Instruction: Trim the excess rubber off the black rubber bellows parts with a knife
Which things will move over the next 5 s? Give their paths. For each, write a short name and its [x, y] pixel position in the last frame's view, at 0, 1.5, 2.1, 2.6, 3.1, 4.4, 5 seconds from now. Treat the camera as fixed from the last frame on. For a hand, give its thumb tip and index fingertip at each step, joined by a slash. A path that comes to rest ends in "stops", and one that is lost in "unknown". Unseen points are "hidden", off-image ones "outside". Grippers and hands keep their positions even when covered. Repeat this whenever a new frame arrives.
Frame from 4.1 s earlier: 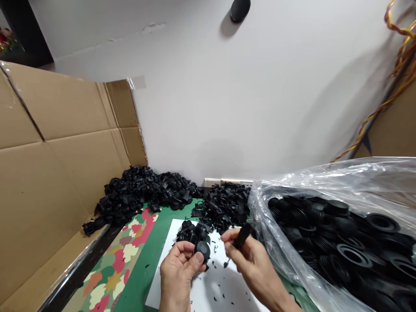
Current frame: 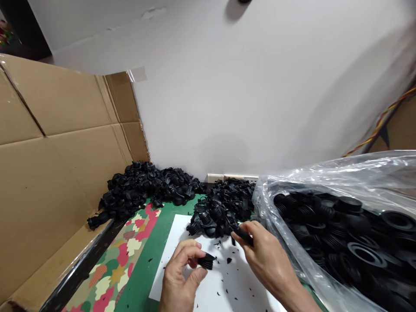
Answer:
black rubber bellows part: [206, 261] [194, 242] [196, 246] [197, 248] [201, 251] stops
black-handled trimming tool: [242, 234] [255, 237] [242, 246] [269, 249] [246, 253] [243, 240] [251, 236]
left hand: [205, 264]/[205, 258] [194, 237]/[197, 231] [195, 242]/[197, 236] [195, 244]/[198, 239] [200, 244]/[202, 241] [203, 249]/[206, 247] [201, 247]/[203, 245]
right hand: [232, 234]/[236, 241] [240, 228]/[244, 241] [239, 247]/[229, 240] [246, 228]/[235, 247] [218, 250]/[212, 249] [219, 240]/[216, 249] [230, 232]/[227, 244]

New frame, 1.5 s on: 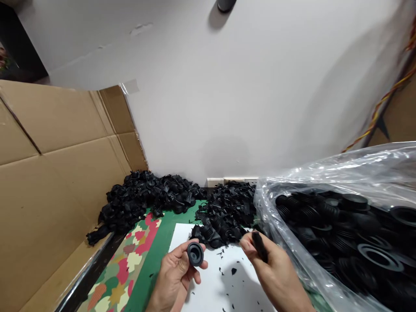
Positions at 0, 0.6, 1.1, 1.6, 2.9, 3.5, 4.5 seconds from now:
black rubber bellows part: [195, 254] [197, 258] [199, 260] [203, 263] stops
black-handled trimming tool: [259, 245] [246, 256] [273, 260] [249, 265] [245, 251] [254, 245] [255, 243]
left hand: [194, 250]/[198, 241] [196, 255]/[199, 247] [196, 256]/[199, 251] [201, 256]/[204, 252] [204, 261]/[208, 258] [203, 260]/[205, 257] [201, 262]/[202, 254]
right hand: [242, 237]/[248, 250] [244, 257]/[232, 249] [247, 238]/[238, 258] [219, 264]/[214, 262] [220, 252]/[218, 261] [232, 242]/[230, 254] [234, 239]/[234, 259]

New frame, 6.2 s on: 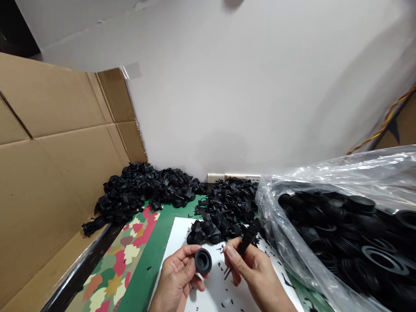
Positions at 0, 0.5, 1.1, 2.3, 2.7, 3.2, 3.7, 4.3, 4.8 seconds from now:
black rubber bellows part: [203, 261] [202, 262] [200, 258] [206, 262] [207, 266] [205, 267] [205, 270] stops
black-handled trimming tool: [244, 244] [242, 245] [238, 247] [231, 251] [234, 258] [232, 256] [232, 255] [230, 254] [252, 260]
left hand: [201, 256]/[202, 250] [199, 256]/[201, 249] [199, 255]/[202, 249] [214, 274]/[204, 251] [214, 277]/[211, 259] [209, 271]/[204, 260] [207, 272]/[205, 266] [205, 269]/[202, 266] [205, 272]/[206, 268]
right hand: [225, 244]/[227, 260] [223, 246]/[226, 262] [216, 255]/[220, 264] [209, 267]/[214, 272] [211, 268]/[215, 272] [210, 264]/[218, 276] [210, 264]/[217, 277] [208, 265]/[213, 279] [222, 261]/[218, 253]

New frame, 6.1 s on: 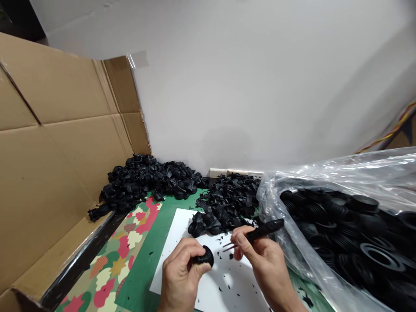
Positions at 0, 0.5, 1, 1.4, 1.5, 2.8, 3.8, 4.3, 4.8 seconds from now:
black rubber bellows part: [204, 257] [199, 252] [198, 252] [210, 252] [212, 252] [206, 249] [209, 255] [205, 251] [204, 251]
black-handled trimming tool: [256, 233] [247, 237] [234, 239] [229, 247] [230, 246] [257, 235] [270, 231] [262, 237] [258, 238]
left hand: [206, 258]/[207, 257] [202, 257]/[200, 251] [201, 258]/[197, 249] [209, 229]/[211, 245] [209, 228]/[213, 245] [210, 251]/[208, 245] [215, 256]/[212, 252] [211, 251]/[209, 247] [206, 253]/[207, 249]
right hand: [234, 232]/[233, 243] [228, 235]/[230, 253] [221, 242]/[221, 249] [215, 250]/[214, 258] [216, 246]/[216, 259] [239, 237]/[229, 229] [247, 227]/[243, 227] [239, 236]/[235, 238] [235, 236]/[233, 238]

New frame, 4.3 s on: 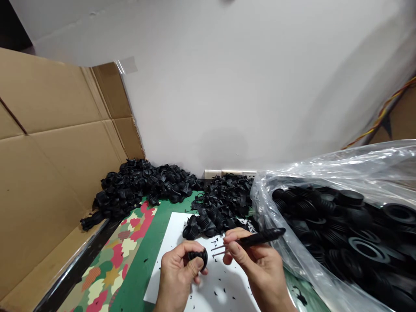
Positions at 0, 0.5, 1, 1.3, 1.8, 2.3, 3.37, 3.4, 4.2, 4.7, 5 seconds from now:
black rubber bellows part: [198, 257] [198, 256] [197, 259] [198, 259] [206, 269] [198, 259] [202, 264] stops
black-handled trimming tool: [252, 240] [249, 240] [246, 246] [241, 251] [249, 255] [249, 233] [253, 251] [253, 244] [220, 255] [214, 264] [236, 235]
left hand: [205, 256]/[203, 252] [200, 259]/[200, 254] [200, 260]/[200, 259] [201, 259]/[202, 260] [206, 264]/[208, 268] [202, 258]/[200, 261] [208, 262]/[205, 268] [207, 262]/[205, 268] [206, 258]/[205, 262] stops
right hand: [230, 240]/[227, 241] [226, 239]/[225, 242] [223, 247]/[220, 247] [217, 253]/[215, 254] [227, 244]/[221, 249] [233, 231]/[226, 241] [230, 243]/[227, 249] [233, 240]/[230, 245] [217, 257]/[211, 265] [219, 261]/[212, 269] [233, 241]/[228, 244]

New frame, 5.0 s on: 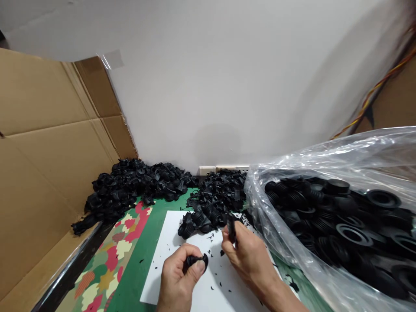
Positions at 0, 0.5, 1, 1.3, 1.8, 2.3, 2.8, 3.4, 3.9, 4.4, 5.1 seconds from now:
black rubber bellows part: [198, 261] [193, 255] [191, 251] [190, 252] [192, 255] [193, 257] [193, 258] [190, 255] [194, 258] [192, 256] [190, 261]
black-handled trimming tool: [231, 231] [221, 242] [238, 237] [241, 234] [235, 242] [236, 243] [247, 239] [234, 232] [223, 239] stops
left hand: [205, 258]/[202, 262] [200, 252]/[196, 253] [197, 245]/[194, 249] [197, 247]/[195, 253] [197, 250]/[197, 256] [198, 252]/[198, 257] [200, 253]/[199, 260] [197, 250]/[196, 255] [198, 245]/[199, 251] [198, 246]/[198, 249] [189, 246]/[194, 254]
right hand: [229, 236]/[223, 240] [206, 249]/[208, 260] [217, 236]/[209, 232] [217, 236]/[215, 235] [214, 247]/[210, 248] [212, 247]/[210, 250] [226, 233]/[223, 239] [216, 233]/[216, 245] [204, 243]/[208, 256] stops

